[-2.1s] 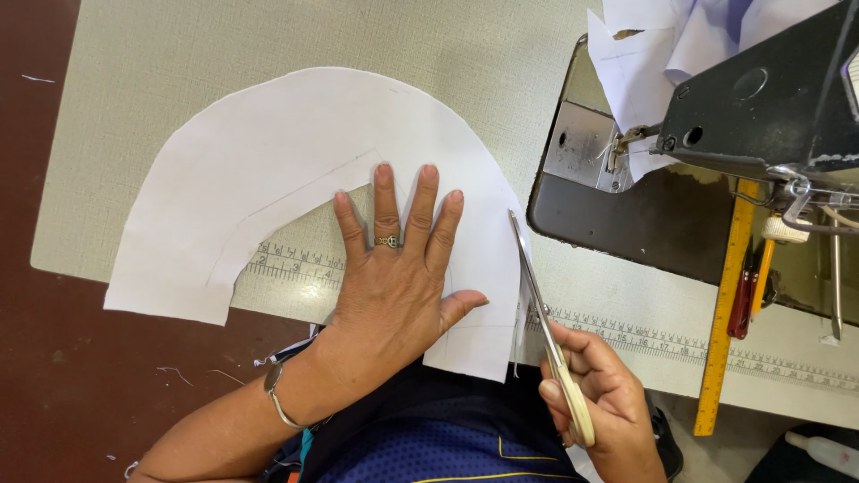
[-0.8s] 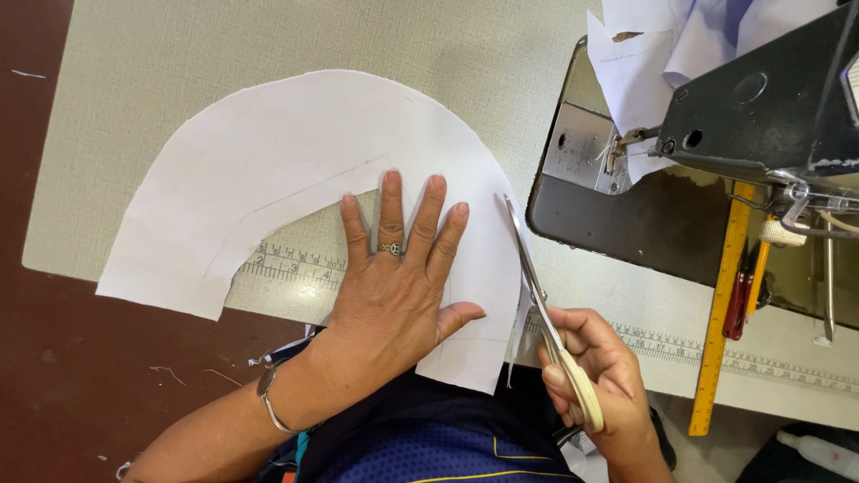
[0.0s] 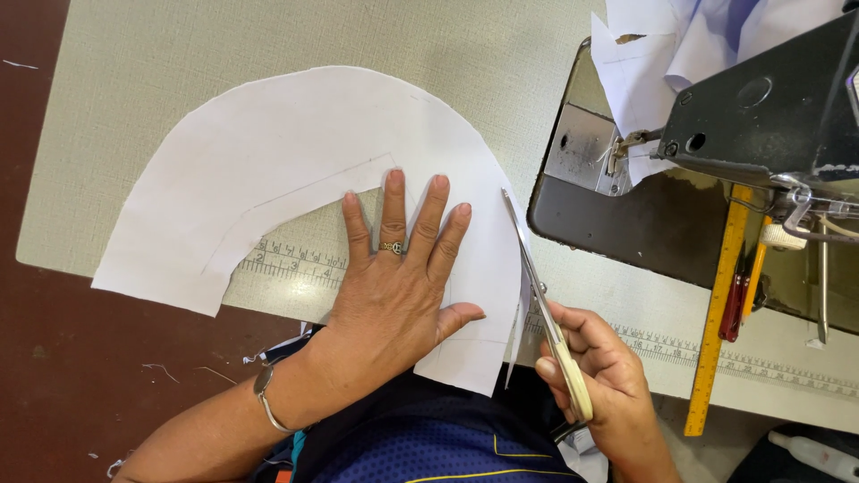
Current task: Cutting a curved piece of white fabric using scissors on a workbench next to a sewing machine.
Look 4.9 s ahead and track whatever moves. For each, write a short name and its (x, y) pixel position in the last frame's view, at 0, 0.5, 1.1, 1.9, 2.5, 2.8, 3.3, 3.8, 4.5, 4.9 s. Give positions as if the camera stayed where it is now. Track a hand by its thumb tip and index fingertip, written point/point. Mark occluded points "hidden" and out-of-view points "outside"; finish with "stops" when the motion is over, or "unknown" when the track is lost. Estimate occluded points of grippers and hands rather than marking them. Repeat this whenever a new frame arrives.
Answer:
cream-handled scissors: (544, 311) (543, 292) (545, 292) (541, 274) (542, 248) (545, 258) (546, 266) (543, 262) (561, 250) (563, 262)
curved white fabric piece: (405, 134) (407, 139) (406, 139) (409, 142) (414, 142) (413, 142) (412, 144) (413, 144) (417, 148) (422, 150)
left hand: (481, 316)/(468, 205) (479, 325)/(472, 214) (478, 326)/(471, 214) (480, 330)/(473, 215) (478, 330)/(474, 216) (479, 330)/(475, 215) (480, 332)/(473, 215) (480, 334)/(474, 219) (481, 336)/(474, 221) (473, 339)/(476, 226)
right hand: (541, 365)/(539, 309) (542, 349)/(541, 295) (546, 349)/(545, 296) (542, 329)/(538, 280) (543, 303)/(540, 256) (539, 316)/(544, 263) (533, 322)/(544, 267) (526, 316)/(538, 262) (560, 307)/(557, 255) (580, 314)/(560, 273)

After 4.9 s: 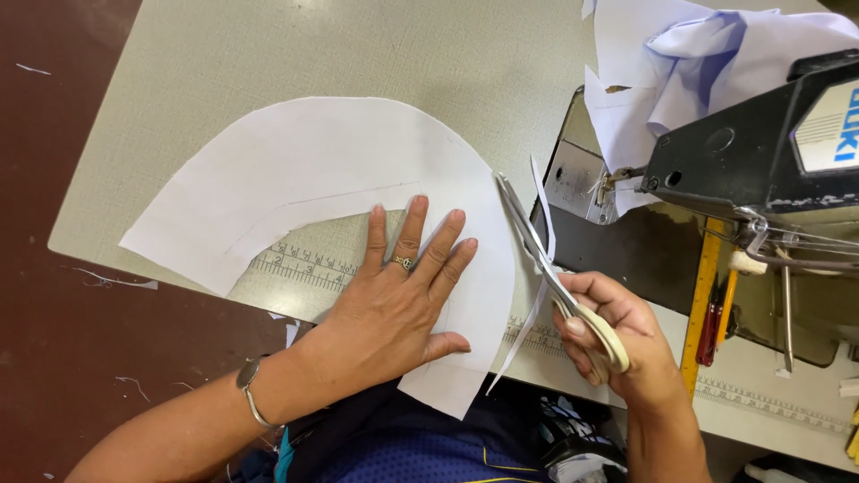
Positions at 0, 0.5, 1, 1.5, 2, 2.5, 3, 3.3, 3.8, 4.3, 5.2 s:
cream-handled scissors: (554, 278) (553, 268) (551, 270) (598, 299) (637, 341) (611, 342) (569, 344) (559, 325) (555, 307) (552, 282) (544, 276)
curved white fabric piece: (434, 168) (434, 167) (434, 166) (448, 173) (448, 173) (482, 234) (482, 273) (469, 250) (468, 242) (471, 265) (464, 265)
thin white fabric strip: (545, 284) (545, 284) (545, 284) (545, 284) (576, 418) hidden hidden hidden hidden hidden hidden
left hand: (469, 347)/(477, 240) (468, 351)/(477, 242) (469, 351)/(477, 241) (407, 307)/(463, 227) outside/(568, 450) (517, 257)/(494, 160) (459, 277)/(492, 220) (426, 195)/(434, 130) (441, 188)/(444, 111) (470, 230)/(456, 126) (472, 232)/(445, 118)
right hand: (569, 326)/(551, 288) (567, 312)/(553, 274) (562, 313)/(549, 274) (595, 344)/(592, 299) (632, 388)/(637, 338) (624, 391)/(606, 336) (591, 392)/(568, 341) (580, 366)/(554, 323) (581, 351)/(560, 305) (567, 318)/(551, 278) (546, 309)/(541, 275)

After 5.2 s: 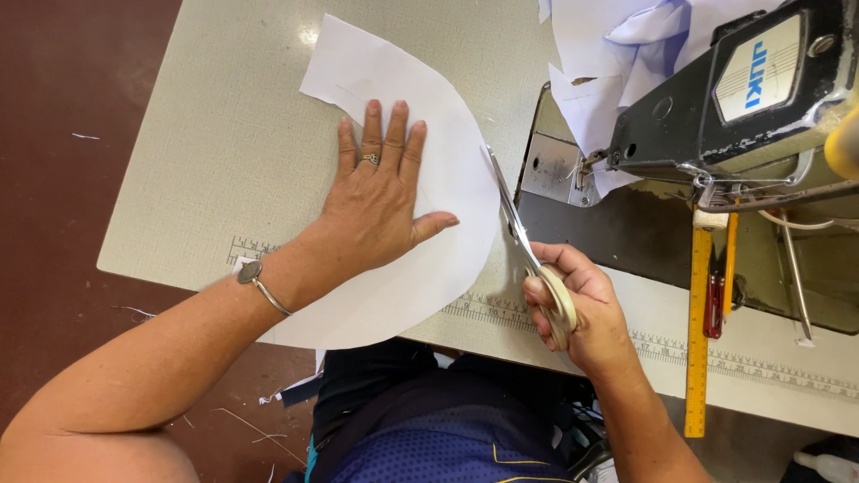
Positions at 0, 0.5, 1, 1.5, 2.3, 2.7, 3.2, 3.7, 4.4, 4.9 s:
cream-handled scissors: (528, 255) (532, 257) (526, 251) (526, 255) (528, 252) (525, 248) (522, 247) (523, 253) (521, 227) (520, 224)
curved white fabric piece: (446, 248) (451, 233) (446, 226) (445, 224) (444, 231) (445, 233) (443, 237) (447, 236) (451, 240) (452, 241)
left hand: (456, 222)/(420, 123) (289, 32)/(251, 58) (301, 114)/(266, 120) (460, 168)/(420, 91) (460, 180)/(423, 99) (459, 180)/(421, 99) (458, 183)/(420, 101) (459, 182)/(421, 99) (460, 183)/(425, 101) (460, 186)/(429, 103)
right hand: (530, 285)/(526, 256) (533, 289)/(529, 254) (536, 281)/(531, 251) (535, 286)/(528, 253) (536, 283)/(527, 250) (535, 281)/(527, 251) (524, 281)/(521, 251) (524, 288)/(520, 256) (519, 264)/(517, 237) (521, 261)/(517, 236)

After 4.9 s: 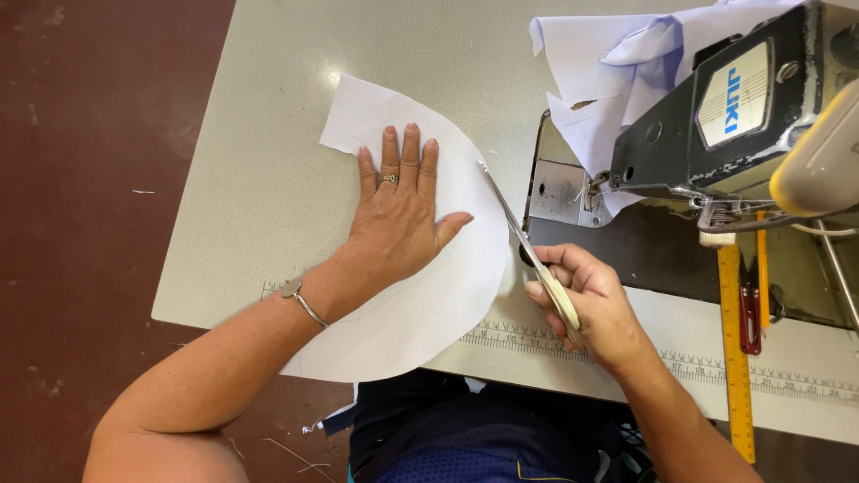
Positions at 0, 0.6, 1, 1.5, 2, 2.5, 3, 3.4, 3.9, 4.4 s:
cream-handled scissors: (528, 250) (529, 248) (529, 244) (531, 251) (534, 257) (532, 262) stops
curved white fabric piece: (462, 271) (462, 272) (461, 283) (458, 292) (456, 311) (447, 337) (442, 354) (440, 357) (434, 368) (432, 370)
left hand: (468, 216)/(432, 142) (470, 222)/(436, 146) (474, 239)/(452, 159) (478, 251)/(461, 167) (482, 271)/(470, 185) (483, 297)/(482, 210) (485, 317)/(488, 228) (484, 322)/(490, 233) (487, 337)/(497, 249) (488, 340)/(499, 253)
right hand: (530, 286)/(527, 260) (528, 288)/(529, 257) (528, 282)/(526, 254) (530, 290)/(528, 262) (532, 301)/(531, 266) (534, 301)/(531, 270) (535, 303)/(535, 273) stops

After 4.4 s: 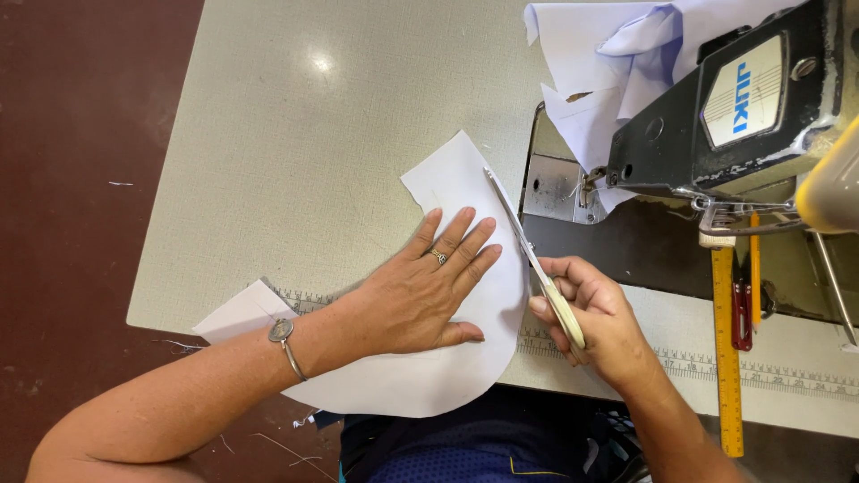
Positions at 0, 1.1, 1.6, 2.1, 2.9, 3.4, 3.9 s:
cream-handled scissors: (533, 262) (529, 249) (523, 234) (525, 237) (558, 269) (723, 309) (722, 297)
curved white fabric piece: (429, 370) (427, 371) (422, 371) (417, 368) (449, 391) outside (479, 430)
thin white fabric strip: (528, 282) (528, 282) (528, 282) (528, 282) (528, 282) (528, 282) (560, 271)
left hand: (486, 339)/(497, 250) (485, 343)/(500, 254) (483, 346)/(499, 255) (480, 346)/(498, 256) (471, 323)/(474, 227) (478, 214)/(432, 149) (466, 149)/(458, 134)
right hand: (534, 303)/(532, 271) (528, 286)/(529, 258) (522, 269)/(523, 240) (525, 274)/(526, 242) (560, 323)/(567, 276) (696, 343)/(716, 309) (518, 269)/(545, 237)

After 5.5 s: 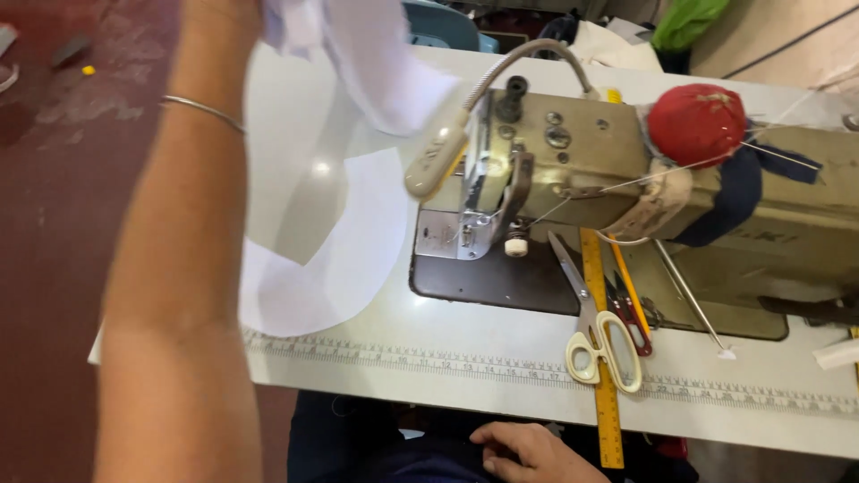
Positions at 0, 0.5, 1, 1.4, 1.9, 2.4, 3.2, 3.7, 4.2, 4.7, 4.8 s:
crumpled white garment: hidden outside (307, 420) (333, 347) (247, 348) (303, 364) (306, 342) (315, 347) (328, 351) (266, 397) (288, 367)
right hand: (487, 461)/(472, 444) (405, 471)/(410, 324) (419, 322)/(413, 313) (438, 285)/(433, 277) (480, 329)/(472, 289) (457, 319)/(453, 284) (469, 339)/(459, 289) (462, 364)/(457, 347) (470, 336)/(468, 314) (488, 272)/(488, 253) (456, 256)/(450, 239)

